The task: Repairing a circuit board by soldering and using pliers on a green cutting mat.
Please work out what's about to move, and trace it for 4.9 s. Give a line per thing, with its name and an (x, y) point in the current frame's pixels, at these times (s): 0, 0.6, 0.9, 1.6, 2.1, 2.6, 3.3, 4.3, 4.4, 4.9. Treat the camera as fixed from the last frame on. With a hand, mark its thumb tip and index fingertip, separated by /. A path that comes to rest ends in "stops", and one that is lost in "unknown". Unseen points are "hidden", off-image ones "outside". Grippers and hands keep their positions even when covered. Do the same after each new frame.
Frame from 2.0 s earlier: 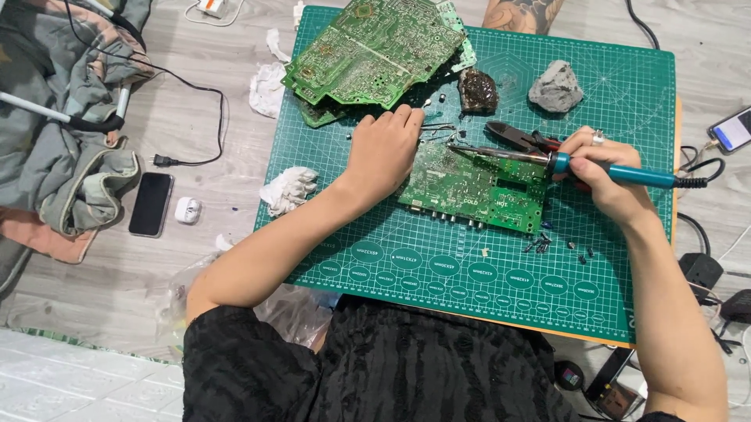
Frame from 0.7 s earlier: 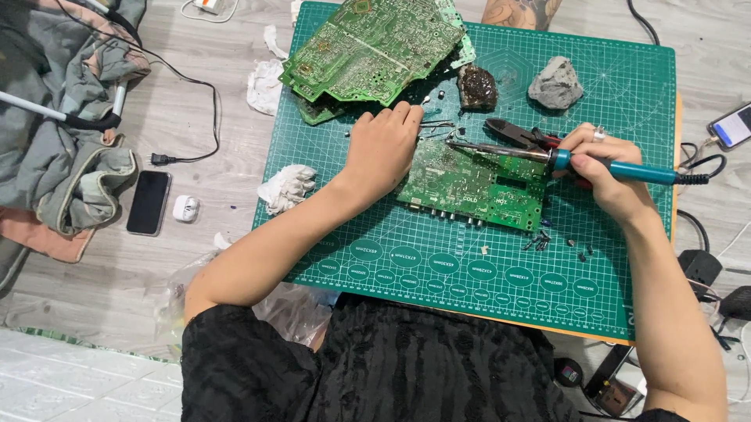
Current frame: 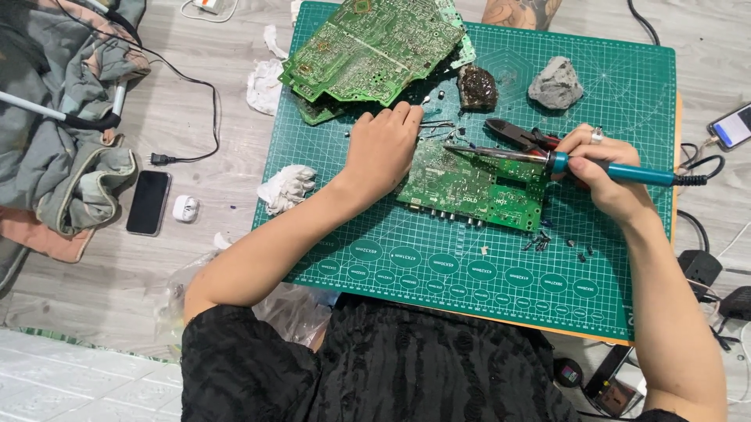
teal soldering iron: (557, 162) (563, 165) (560, 162) (567, 167) (562, 167) (615, 161) (617, 154) (616, 154) (617, 154) (623, 154)
right hand: (568, 163)/(557, 175) (574, 163)/(561, 177) (574, 163)/(558, 174) (579, 162)/(565, 175) (572, 171)/(568, 180) (633, 155)/(621, 160) (635, 151)/(617, 166) (636, 151)/(621, 163) (636, 153)/(623, 163) (643, 151)/(625, 160)

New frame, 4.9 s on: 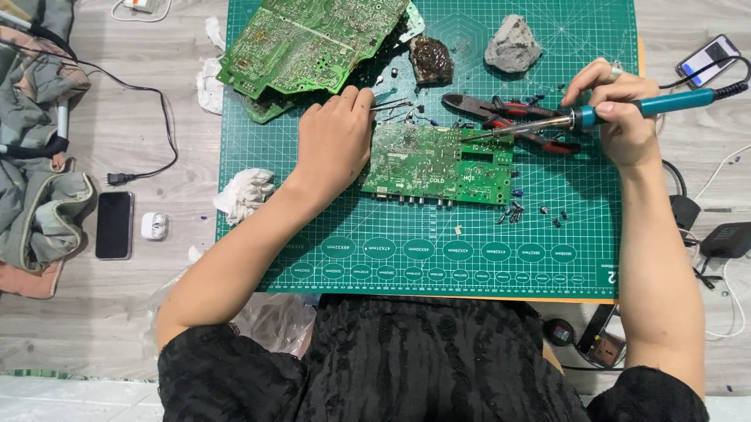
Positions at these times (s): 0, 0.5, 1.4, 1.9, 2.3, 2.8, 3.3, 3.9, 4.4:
teal soldering iron: (584, 117) (588, 116) (590, 115) (586, 116) (591, 117) (589, 116) (591, 116) (598, 96) (546, 94)
right hand: (603, 112)/(588, 123) (606, 111)/(588, 121) (610, 109)/(591, 122) (605, 107)/(585, 117) (609, 109)/(593, 120) (609, 110)/(585, 119) (611, 110)/(593, 124) (626, 86)/(606, 104) (548, 107)/(554, 106)

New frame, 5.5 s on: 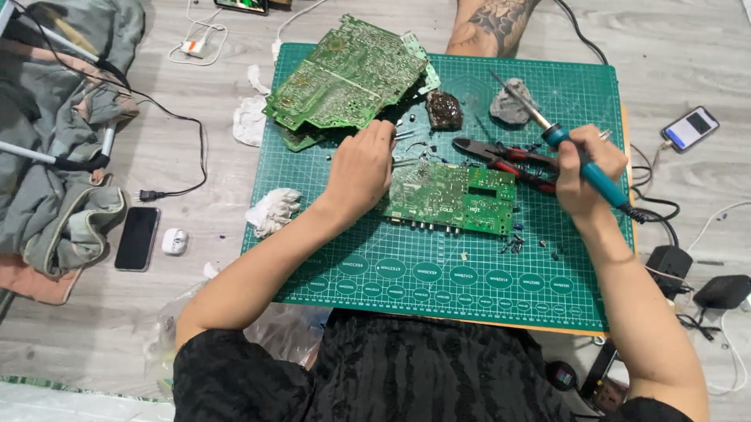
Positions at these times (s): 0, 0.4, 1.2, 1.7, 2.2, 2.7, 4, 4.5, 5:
teal soldering iron: (556, 137) (566, 131) (556, 135) (534, 149) (520, 154) (522, 151) (528, 147) stops
metal tweezers: (401, 136) (404, 125) (400, 139) (400, 150) (401, 152) (402, 147) (435, 182) (667, 337) (696, 403)
left hand: (389, 141)/(388, 135) (393, 133)/(391, 132) (387, 145)/(391, 133) (393, 153)/(395, 132) (406, 156)/(400, 135) (400, 156)/(401, 134) (465, 234)/(463, 185) outside/(718, 340) outside/(714, 345)
right hand: (561, 143)/(560, 148) (573, 138)/(566, 143) (563, 143)/(557, 147) (538, 156)/(538, 156) (523, 154)/(528, 167) (526, 151)/(530, 168) (535, 146)/(536, 165) (541, 152)/(540, 158) (540, 149)/(540, 155)

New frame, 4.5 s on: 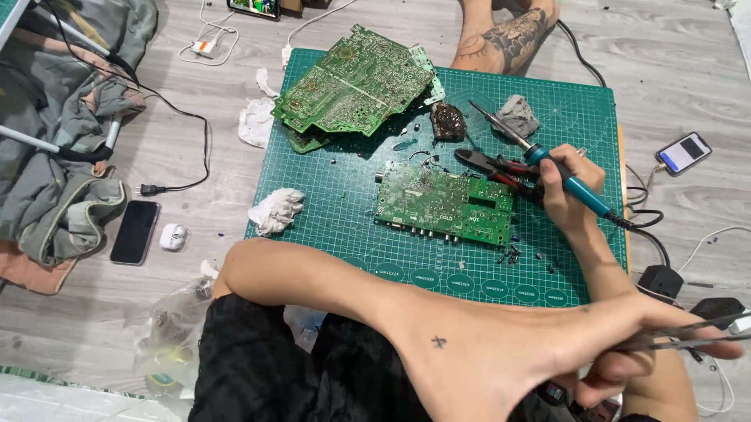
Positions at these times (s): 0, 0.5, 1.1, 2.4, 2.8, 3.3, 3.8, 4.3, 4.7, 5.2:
teal soldering iron: (536, 155) (534, 153) (533, 153) (524, 159) (526, 159) (527, 157) (531, 157) (550, 145) stops
metal tweezers: (675, 335) (700, 402) (416, 127) (401, 142) (394, 150) (385, 140) stops
left hand: outside/(720, 341) outside/(714, 347) (423, 152)/(437, 113) (392, 149)/(398, 137) (385, 151)/(383, 146) (379, 159)/(376, 150) (381, 157)/(379, 149) (389, 154)/(383, 144) (390, 151)/(386, 139) (383, 150)/(386, 137)
right hand: (542, 161)/(541, 168) (541, 159)/(541, 164) (540, 155)/(538, 172) (526, 166)/(533, 170) (529, 166)/(536, 169) (529, 160)/(535, 171) (532, 158)/(539, 172) (558, 146)/(554, 166) stops

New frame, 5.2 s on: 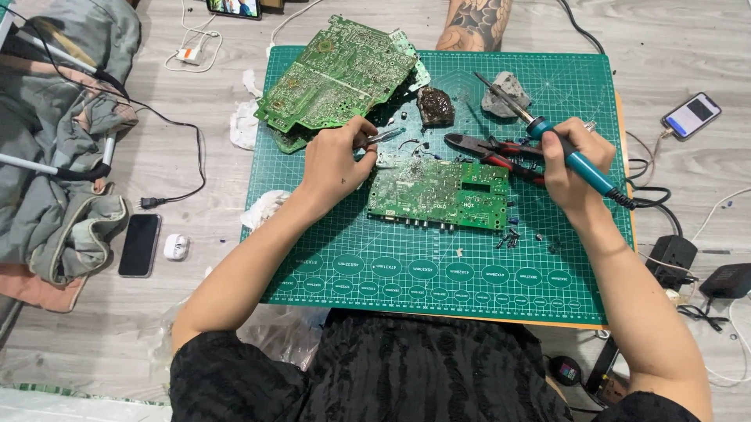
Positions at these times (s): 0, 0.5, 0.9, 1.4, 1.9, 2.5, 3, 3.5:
teal soldering iron: (540, 128) (537, 130) (536, 131) (522, 151) (470, 182) (467, 181) stops
metal tweezers: (377, 138) (376, 141) (376, 140) (350, 121) (359, 124) stops
left hand: (370, 147)/(372, 135) (376, 152)/(372, 134) (376, 150)/(375, 132) (347, 128)/(352, 104) (366, 129)/(357, 109) (365, 133)/(357, 111) (365, 132)/(357, 111) (372, 121)/(357, 109)
right hand: (549, 129)/(545, 150) (544, 129)/(542, 150) (541, 135)/(544, 146) (532, 148)/(526, 167) (472, 186)/(476, 187) (470, 185)/(472, 188) (465, 186)/(468, 187) (463, 189)/(468, 188)

